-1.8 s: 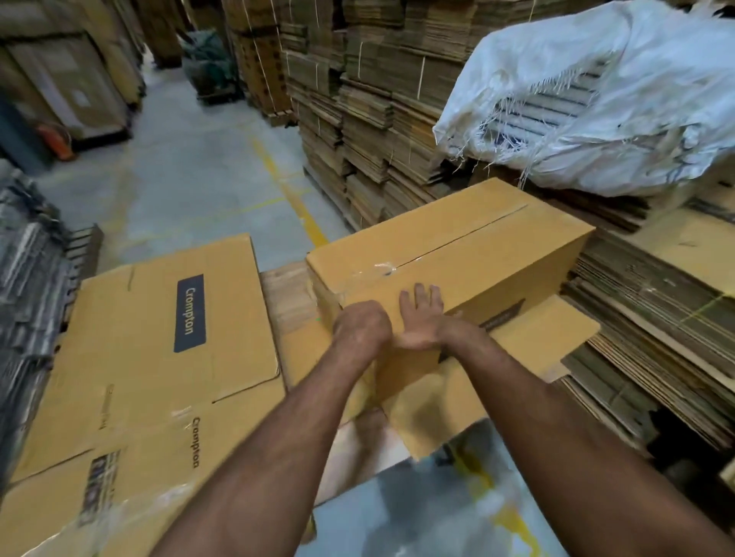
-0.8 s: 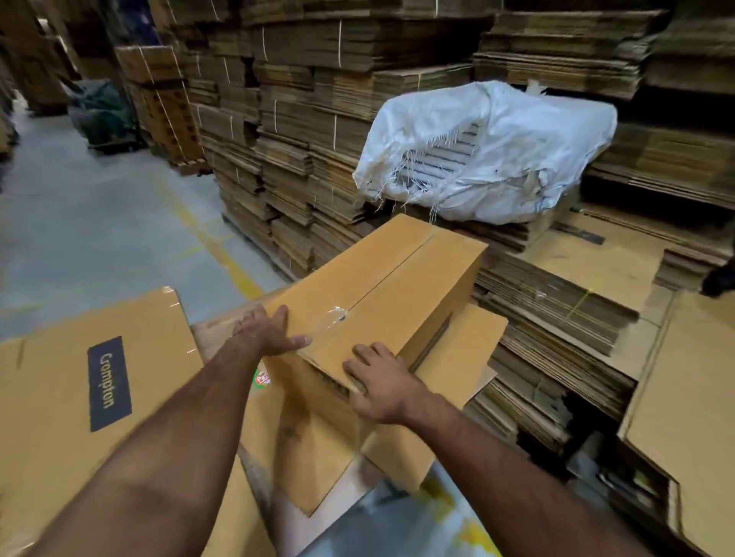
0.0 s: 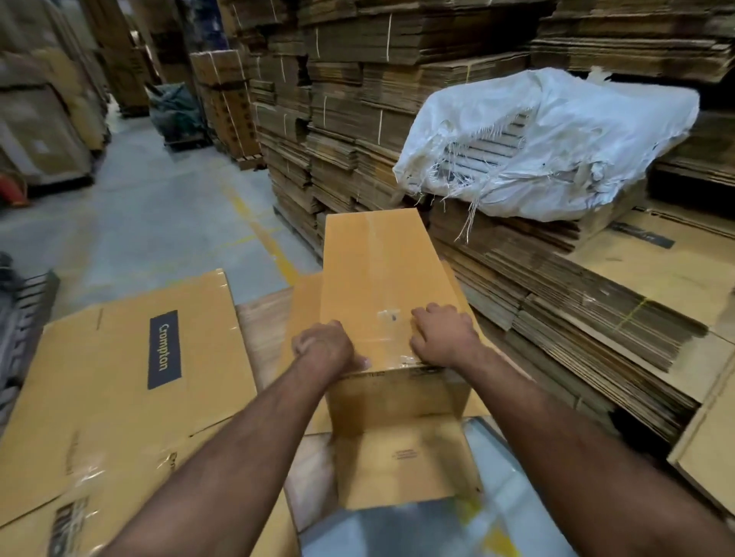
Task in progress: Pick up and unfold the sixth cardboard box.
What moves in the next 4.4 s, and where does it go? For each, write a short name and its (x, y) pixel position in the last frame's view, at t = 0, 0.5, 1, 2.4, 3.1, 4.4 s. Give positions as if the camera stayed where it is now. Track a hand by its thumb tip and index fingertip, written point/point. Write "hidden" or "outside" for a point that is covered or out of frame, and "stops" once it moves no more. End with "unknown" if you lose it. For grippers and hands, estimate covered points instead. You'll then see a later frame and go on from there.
left hand: (371, 357)/(328, 326) (385, 376)/(354, 321) (384, 375)/(354, 321) (385, 376)/(352, 321) (384, 376)/(351, 320) (387, 383)/(352, 321)
right hand: (413, 334)/(416, 315) (396, 321)/(391, 307) (394, 309)/(387, 311) (409, 368)/(403, 374) (410, 313)/(409, 318) (411, 363)/(415, 379)

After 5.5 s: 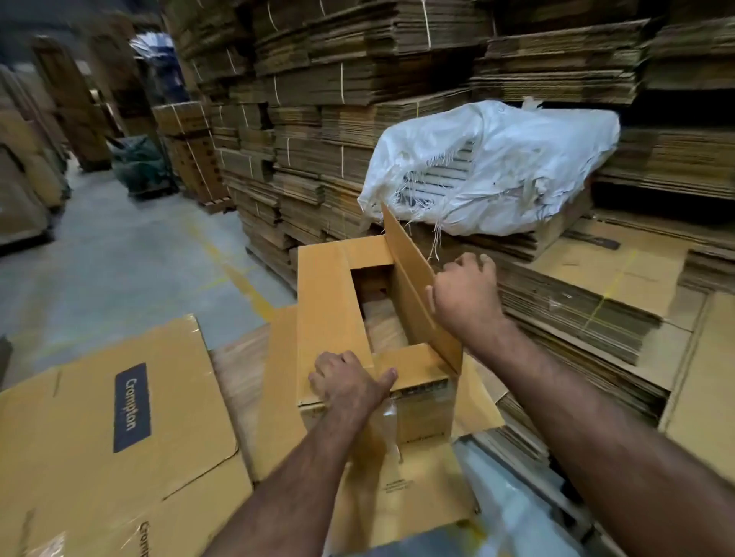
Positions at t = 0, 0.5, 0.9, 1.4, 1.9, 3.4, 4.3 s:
long Crompton ceiling fan cardboard box: (377, 356) (386, 345) (371, 354) (365, 356) (356, 347) (353, 355) (371, 322)
left hand: (392, 372)/(343, 364) (361, 334)/(347, 305) (281, 319)/(271, 289) (290, 307)/(284, 293) (284, 304)/(287, 290) (297, 301)/(314, 296) (313, 266)/(301, 253)
right hand: (430, 288)/(441, 285) (459, 291)/(466, 281) (466, 307)/(477, 298) (393, 350)/(392, 322) (314, 360)/(326, 330) (311, 361)/(316, 349) (503, 252)/(509, 249)

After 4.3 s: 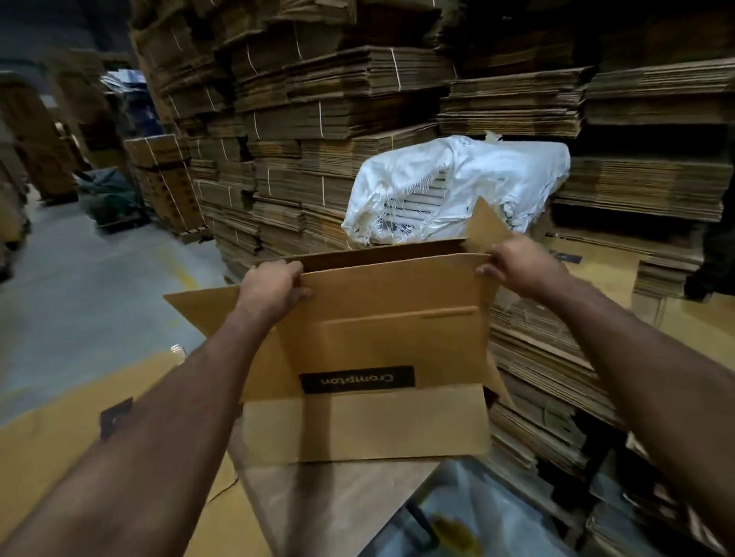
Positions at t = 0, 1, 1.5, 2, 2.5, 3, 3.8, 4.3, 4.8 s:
long Crompton ceiling fan cardboard box: (367, 339) (401, 373) (392, 373) (386, 369) (384, 364) (423, 354) (425, 340) (420, 331) (403, 316)
left hand: (311, 289)/(299, 278) (400, 316)/(390, 360) (385, 396)/(380, 374) (393, 374)/(368, 358) (361, 349)/(334, 326) (354, 278)/(321, 259) (364, 266)/(336, 248) (353, 257)/(330, 244) (233, 294)/(221, 286)
right hand: (482, 269)/(487, 267) (399, 362)/(408, 342) (401, 372)/(413, 349) (401, 371)/(411, 348) (413, 343)/(432, 324) (429, 284)/(451, 273) (433, 263)/(458, 244) (376, 254)/(402, 244) (377, 229)/(411, 233)

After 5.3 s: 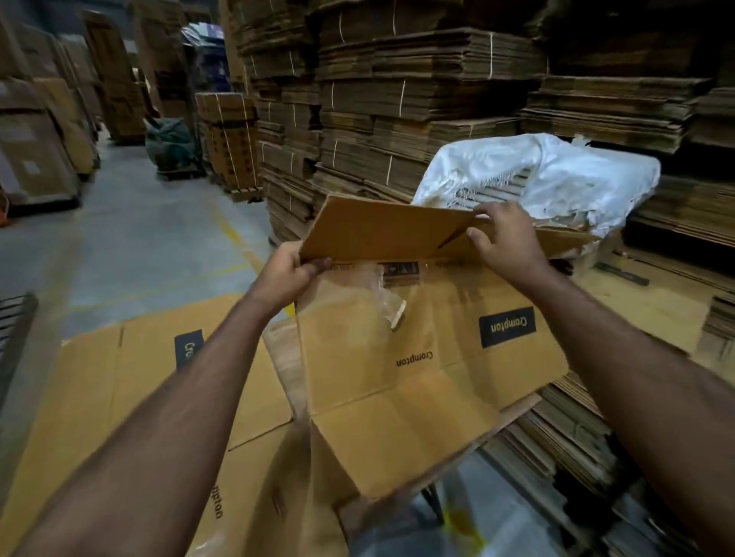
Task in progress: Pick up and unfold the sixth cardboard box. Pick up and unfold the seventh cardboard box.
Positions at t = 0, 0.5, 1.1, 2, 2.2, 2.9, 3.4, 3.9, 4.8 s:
long Crompton ceiling fan cardboard box: (425, 327) (432, 403) outside outside outside (71, 555) (76, 552) outside outside
left hand: (329, 260)/(331, 260) (314, 295)/(317, 286) (224, 515)/(227, 513) outside outside outside outside outside outside
right hand: (470, 229)/(477, 210) (461, 317)/(464, 304) outside/(530, 524) (219, 516)/(192, 488) (220, 548)/(202, 508) outside outside outside unknown

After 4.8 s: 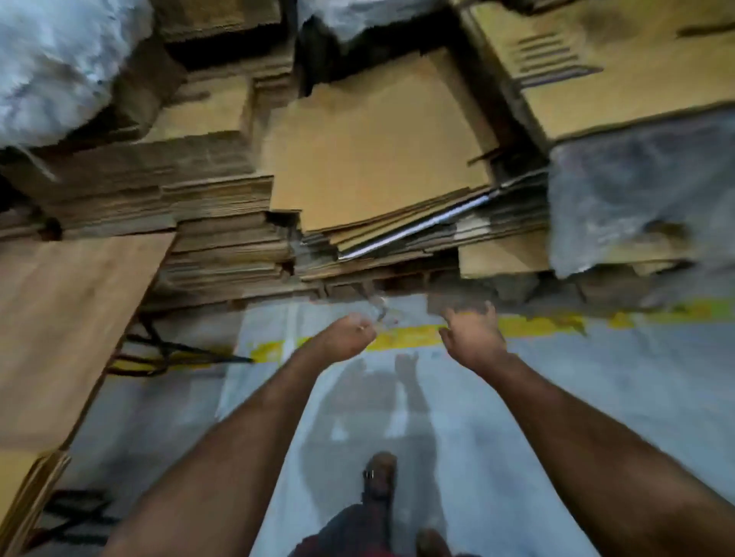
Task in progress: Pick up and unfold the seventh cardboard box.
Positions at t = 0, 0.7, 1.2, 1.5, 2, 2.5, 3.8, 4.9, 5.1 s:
tall Crompton cardboard box with energy label: hidden outside outside outside outside outside (395, 401) outside outside
left hand: (375, 330)/(371, 340) (643, 486)/(626, 476) outside outside outside outside (272, 465)/(273, 430) outside unknown
right hand: (442, 331)/(444, 318) outside outside outside outside outside (491, 387)/(469, 367) outside outside

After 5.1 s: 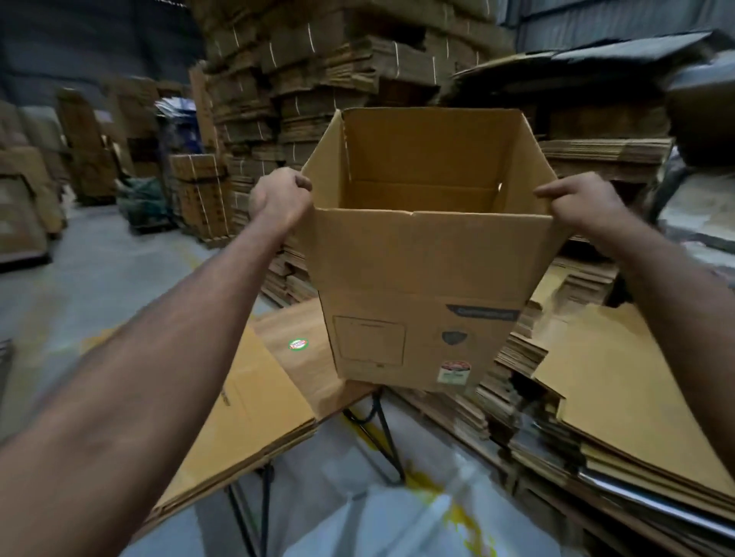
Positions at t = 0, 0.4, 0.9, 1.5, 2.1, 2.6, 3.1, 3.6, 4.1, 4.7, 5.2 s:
tall Crompton cardboard box with energy label: (419, 253) (348, 264) (355, 258) (354, 244) (353, 242) (354, 243) (344, 242) (318, 247) (320, 249) (356, 259) (362, 261)
left hand: (298, 190)/(310, 179) (243, 216)/(254, 205) (285, 191)/(267, 195) (342, 240)/(308, 213) (386, 197)/(371, 188) (384, 166)/(380, 174) (287, 152)/(281, 160) (310, 217)/(264, 209) (330, 248)/(291, 256) (329, 257)/(312, 252) (366, 271)/(357, 249)
right hand: (558, 205)/(536, 187) (439, 222)/(420, 211) (425, 181)/(406, 192) (364, 195)/(371, 192) (379, 220)/(389, 205) (385, 300)/(401, 282) (366, 257)/(373, 230) (332, 253)/(339, 228) (355, 265)/(355, 252) (344, 283)/(341, 261) (382, 285)/(379, 296)

